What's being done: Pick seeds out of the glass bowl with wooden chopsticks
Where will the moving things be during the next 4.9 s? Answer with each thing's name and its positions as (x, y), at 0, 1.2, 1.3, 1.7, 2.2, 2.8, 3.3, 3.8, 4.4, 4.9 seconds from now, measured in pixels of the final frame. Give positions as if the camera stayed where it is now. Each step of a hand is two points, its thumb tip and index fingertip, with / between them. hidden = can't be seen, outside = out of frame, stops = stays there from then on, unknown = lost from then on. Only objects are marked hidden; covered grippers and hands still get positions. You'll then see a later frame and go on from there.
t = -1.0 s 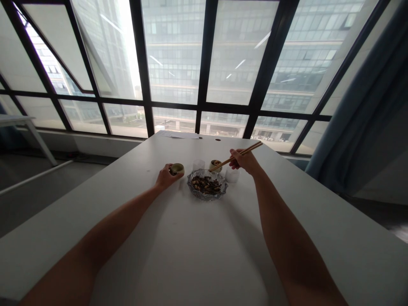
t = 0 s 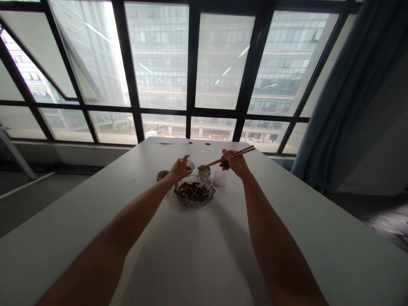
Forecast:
pair of wooden chopsticks: (229, 156) (210, 170) (213, 170) (211, 170) (216, 163) (222, 161) (209, 167) (211, 168) (209, 168) (215, 166)
left hand: (191, 171)/(189, 157) (190, 169)/(185, 160) (186, 169)/(182, 162) (166, 176)/(162, 168) (170, 181)/(162, 169) stops
right hand: (220, 148)/(222, 158) (199, 169)/(207, 173) (200, 168)/(208, 174) (197, 175)/(208, 178) (208, 155)/(213, 165) (213, 155)/(218, 163) (199, 161)/(205, 170) (200, 164)/(206, 173) (198, 165)/(204, 171) (207, 159)/(211, 168)

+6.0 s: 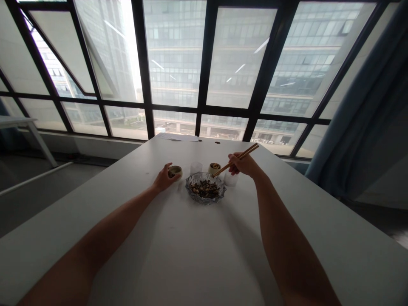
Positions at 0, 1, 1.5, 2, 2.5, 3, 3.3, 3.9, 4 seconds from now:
pair of wooden chopsticks: (236, 160) (256, 156) (252, 160) (249, 161) (249, 162) (245, 163) (247, 164) (259, 159) (261, 156)
left hand: (179, 176)/(172, 164) (230, 181)/(237, 164) (232, 182)/(240, 163) (233, 183)/(240, 164) (233, 184)/(238, 164) (231, 184)/(239, 166) (230, 183)/(236, 166) (228, 177)/(227, 163) (216, 167)/(213, 157)
right hand: (225, 155)/(230, 163) (250, 152)/(250, 159) (246, 154)/(246, 163) (242, 157)/(242, 165) (244, 157)/(243, 164) (239, 160)/(241, 168) (241, 161)/(242, 167) (254, 153)/(251, 159) (258, 150)/(254, 156)

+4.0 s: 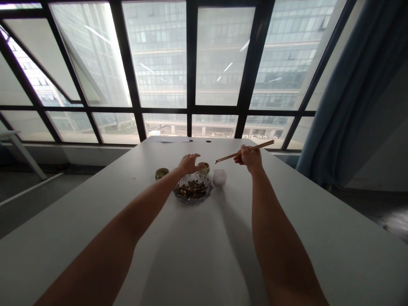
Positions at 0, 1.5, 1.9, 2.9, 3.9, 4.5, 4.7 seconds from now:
pair of wooden chopsticks: (244, 151) (204, 163) (202, 164) (201, 163) (214, 153) (207, 158) (210, 158)
left hand: (204, 166)/(200, 156) (172, 168)/(169, 161) (166, 181)/(159, 168) (165, 181)/(160, 169) (189, 171)/(186, 157) (189, 170)/(189, 154) (188, 170)/(186, 157)
right hand: (241, 146)/(237, 152) (196, 159)/(201, 168) (197, 158)/(199, 168) (190, 158)/(196, 168) (208, 144)/(208, 156) (199, 150)/(203, 160) (202, 148)/(205, 162)

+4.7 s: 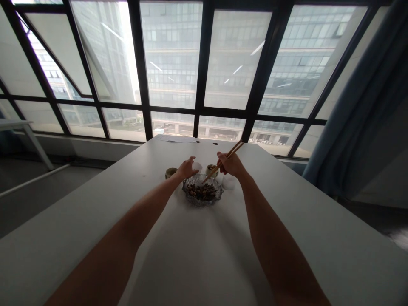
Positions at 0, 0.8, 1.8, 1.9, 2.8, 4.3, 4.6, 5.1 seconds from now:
pair of wooden chopsticks: (223, 162) (219, 165) (218, 165) (216, 169) (214, 171) (214, 170) stops
left hand: (197, 171)/(195, 158) (173, 177)/(166, 166) (174, 180)/(169, 170) stops
right hand: (216, 151)/(218, 165) (209, 159)/(214, 168) (206, 164)/(213, 173) (205, 165)/(212, 175) stops

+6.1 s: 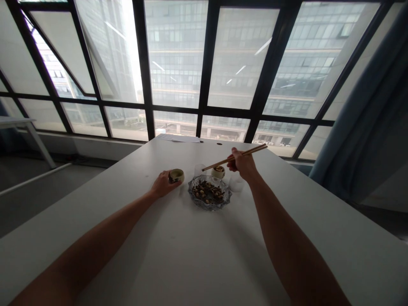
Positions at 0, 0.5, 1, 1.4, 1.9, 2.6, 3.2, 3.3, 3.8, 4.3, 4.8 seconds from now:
pair of wooden chopsticks: (235, 157) (236, 160) (229, 154) (202, 170) (201, 172) (217, 169) (217, 168) (218, 168) (217, 168) (219, 168) (236, 158)
left hand: (180, 182)/(175, 172) (179, 184)/(174, 172) (181, 184)/(177, 169) (181, 185)/(178, 170) (181, 183)/(177, 170) (182, 182)/(175, 172) (181, 181)/(174, 172) (181, 181)/(173, 172) (181, 181)/(173, 173) (180, 180)/(172, 172) (181, 176)/(170, 163)
right hand: (231, 146)/(230, 158) (225, 151)/(228, 163) (230, 139)/(223, 154) (191, 165)/(196, 176) (190, 168)/(198, 178) (203, 166)/(211, 176) (205, 163)/(211, 175) (206, 162)/(212, 174) (204, 165)/(210, 175) (206, 161)/(212, 173) (231, 145)/(229, 159)

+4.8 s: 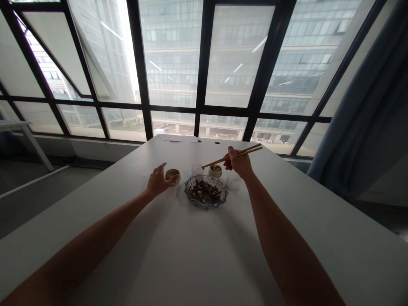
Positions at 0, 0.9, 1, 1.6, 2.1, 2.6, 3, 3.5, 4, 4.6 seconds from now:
pair of wooden chopsticks: (232, 156) (237, 154) (236, 154) (262, 147) (260, 152) (254, 154) (255, 149) (235, 179) (235, 189) (231, 194)
small translucent plastic cup: (197, 171) (200, 163) (200, 163) (197, 170) stops
small translucent plastic cup: (233, 183) (233, 183) (233, 183) (233, 183) (237, 174) (234, 178) stops
left hand: (178, 176)/(167, 164) (199, 170)/(202, 155) (199, 170)/(201, 154) (231, 180)/(227, 164) (231, 181)/(240, 161) (233, 182)/(234, 162) (222, 172)/(221, 162) (176, 170)/(171, 162) (178, 172)/(172, 167) (180, 175)/(173, 168)
right hand: (226, 144)/(226, 158) (229, 144)/(228, 158) (228, 144)/(228, 158) (256, 139)/(252, 152) (256, 144)/(252, 155) (248, 146)/(249, 158) (247, 140)/(247, 155) (222, 174)/(228, 185) (232, 178)/(227, 190) (221, 188)/(221, 197)

